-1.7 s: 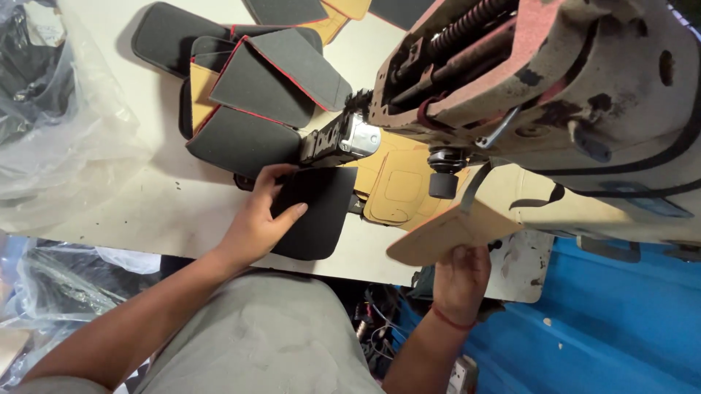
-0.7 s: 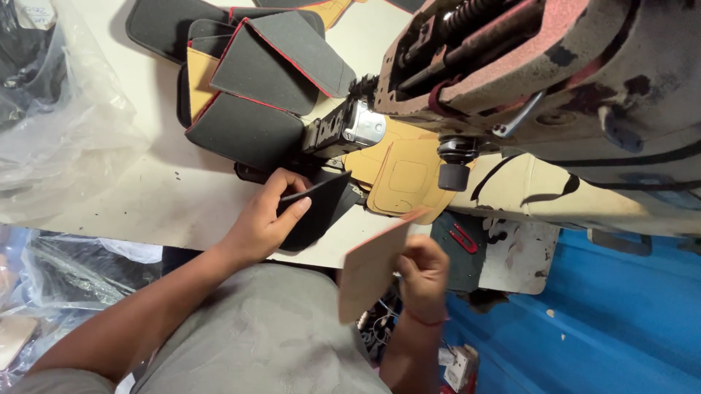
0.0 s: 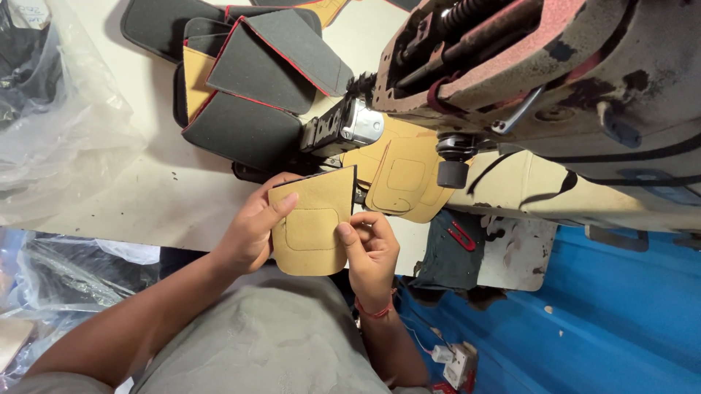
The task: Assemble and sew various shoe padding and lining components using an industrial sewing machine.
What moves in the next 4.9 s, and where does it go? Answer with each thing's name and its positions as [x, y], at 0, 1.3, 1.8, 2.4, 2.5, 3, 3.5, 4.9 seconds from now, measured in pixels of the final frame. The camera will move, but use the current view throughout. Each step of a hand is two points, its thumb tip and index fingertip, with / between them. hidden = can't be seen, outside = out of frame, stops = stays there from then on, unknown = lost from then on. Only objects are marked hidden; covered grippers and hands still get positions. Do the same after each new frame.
yellow lining piece: [313, 224] [296, 186] [296, 174] [295, 170] [294, 172] [297, 162] [302, 132] [281, 110]
left hand: [291, 195]/[307, 187] [286, 148]/[284, 137] [283, 135]/[284, 126] [281, 165]/[289, 132] [278, 183]/[288, 147] [283, 182]/[294, 159] [292, 159]/[308, 143] [281, 139]/[292, 137]
right hand: [343, 228]/[347, 223] [342, 179]/[335, 186] [554, 220]/[585, 220] [331, 223]/[324, 218] [328, 223]/[321, 220] [328, 219]/[315, 217] [336, 191]/[323, 196] [317, 220]/[312, 221]

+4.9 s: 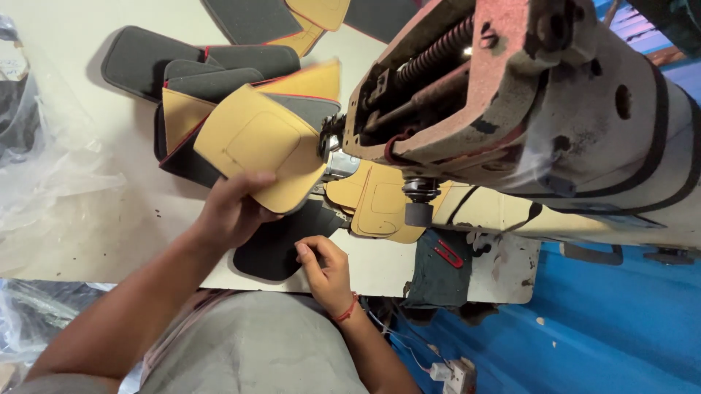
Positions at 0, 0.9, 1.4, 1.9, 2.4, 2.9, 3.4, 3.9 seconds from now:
yellow lining piece: [261, 146] [264, 135] [262, 130] [266, 165] [270, 162] [274, 174] [281, 174] [285, 126]
left hand: [261, 173]/[273, 170] [296, 159]/[296, 155] [222, 147]/[239, 137] [249, 205]/[265, 196] [262, 272]/[259, 263] [263, 206]/[240, 160] [270, 212]/[250, 173] [283, 167]/[266, 128]
right hand: [302, 247]/[298, 247] [300, 245]/[298, 246] [301, 244]/[300, 244] [307, 239]/[302, 240] [306, 233]/[296, 224] [302, 226]/[293, 224] [320, 222]/[306, 234] [421, 244]/[429, 235]

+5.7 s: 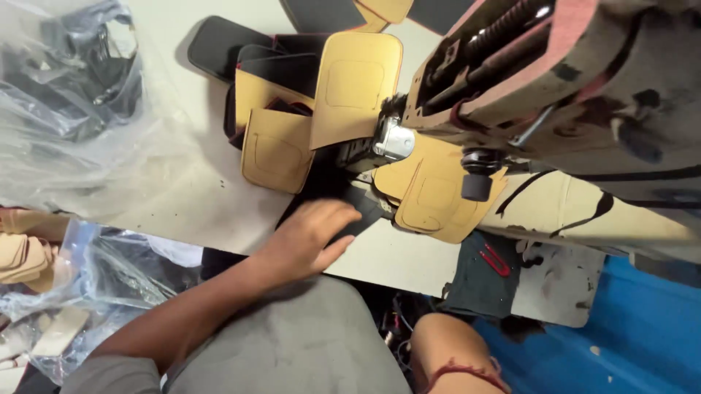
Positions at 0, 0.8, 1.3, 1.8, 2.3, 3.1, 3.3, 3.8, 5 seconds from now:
yellow lining piece: [438, 195] [431, 193] [416, 191] [416, 227] [345, 231] [336, 221] [330, 216] [326, 203] [329, 180]
black padding piece: [340, 202] [349, 236] [342, 247] [337, 218] [330, 184] hidden hidden hidden hidden
left hand: [347, 236]/[351, 213] [330, 231]/[339, 204] [337, 246]/[338, 230] [319, 211]/[328, 196] [321, 208]/[338, 194] [314, 201]/[332, 185] [308, 197]/[324, 182] [311, 176]/[321, 159] [309, 190]/[317, 152]
right hand: [607, 392]/[615, 369] [434, 208]/[461, 205] [435, 206]/[444, 210] [436, 231]/[434, 212] [387, 241]/[388, 233] [368, 239]/[378, 225] [378, 219]/[376, 210] [374, 194]/[365, 205] [362, 240]/[354, 232]

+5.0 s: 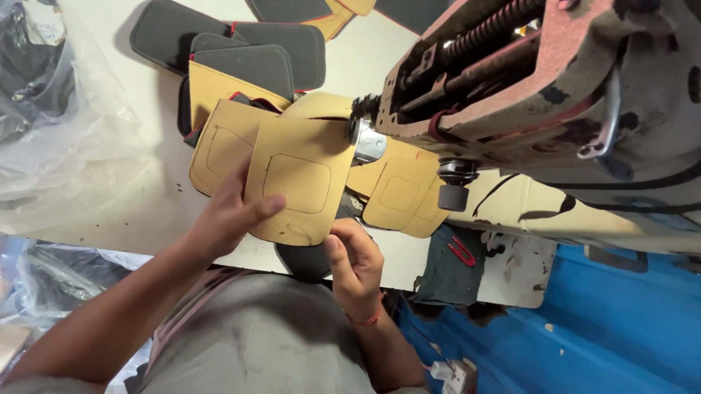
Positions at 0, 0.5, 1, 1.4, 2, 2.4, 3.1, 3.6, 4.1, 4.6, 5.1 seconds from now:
yellow lining piece: [298, 181] [296, 181] [300, 154] [307, 113] [280, 106] [283, 135] [290, 109] [280, 128] [299, 171] [301, 163] [302, 157]
left hand: [278, 192]/[285, 153] [278, 209]/[291, 187] [293, 180]/[305, 164] [307, 141]/[314, 127] [296, 138]/[299, 122] [303, 164]/[305, 162] [285, 121]/[293, 113] [273, 153]/[301, 154] [308, 228]/[327, 244] [283, 176]/[274, 133] [290, 185]/[278, 138]
right hand: [333, 241]/[325, 234] [328, 238]/[311, 234] [334, 210]/[321, 212] [323, 221]/[314, 220] [321, 230]/[316, 226] [310, 234]/[309, 227] [308, 232]/[308, 227] [307, 235]/[309, 227] [345, 218]/[336, 212] [329, 217]/[320, 216] [336, 211]/[326, 218]

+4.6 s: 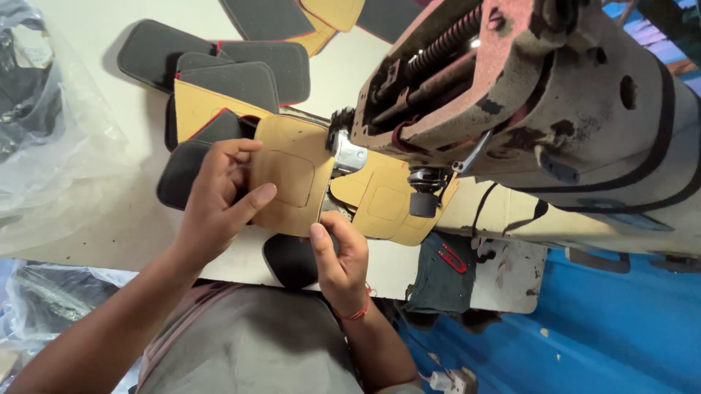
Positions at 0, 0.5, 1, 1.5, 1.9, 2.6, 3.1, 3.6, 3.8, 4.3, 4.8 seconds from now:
yellow lining piece: [288, 176] [288, 170] [296, 140] [298, 102] [297, 97] [283, 99] stops
yellow lining piece with red back: hidden hidden hidden [389, 201] [389, 201] [377, 202] [422, 290] [296, 236] [294, 235] [285, 233] [278, 221]
black padding piece: [291, 260] [291, 260] [291, 260] [291, 260] [291, 260] [330, 249] [304, 230] hidden hidden hidden hidden
left hand: [270, 189]/[262, 147] [277, 197]/[266, 152] [293, 174]/[272, 120] [299, 137]/[273, 81] [301, 133]/[277, 82] [311, 258]/[314, 221] [284, 241]/[275, 237] [255, 203]/[289, 200] [265, 212]/[286, 195] [262, 217]/[276, 196] [260, 195]/[267, 186]
right hand: [316, 228]/[307, 227] [323, 223]/[313, 229] [331, 196]/[317, 203] [550, 244]/[579, 242] [536, 245]/[567, 244] [371, 211]/[406, 203] [410, 271]/[415, 257] [327, 246]/[330, 236] [325, 244]/[329, 236] [323, 244]/[334, 227] [324, 203]/[316, 210]

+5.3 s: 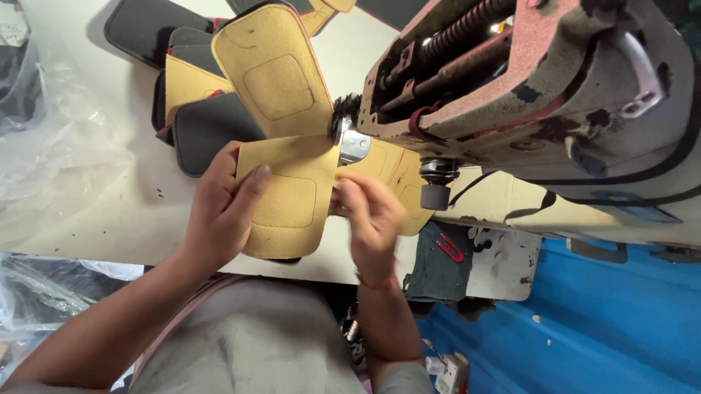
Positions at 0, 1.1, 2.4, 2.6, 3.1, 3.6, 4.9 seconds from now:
yellow lining piece with red back: [285, 198] [288, 193] [293, 143] [295, 124] [301, 97] [287, 108] [276, 119]
left hand: [265, 170]/[269, 164] [268, 206]/[277, 171] [287, 175]/[294, 175] [291, 154]/[296, 152] [301, 127]/[307, 120] [290, 133]/[297, 130] [310, 158]/[314, 167]
right hand: [356, 189]/[348, 184] [316, 245]/[310, 235] [323, 201]/[311, 204] [327, 185]/[314, 191] [289, 227]/[283, 224] [293, 230]/[290, 226] [295, 227]/[293, 225]

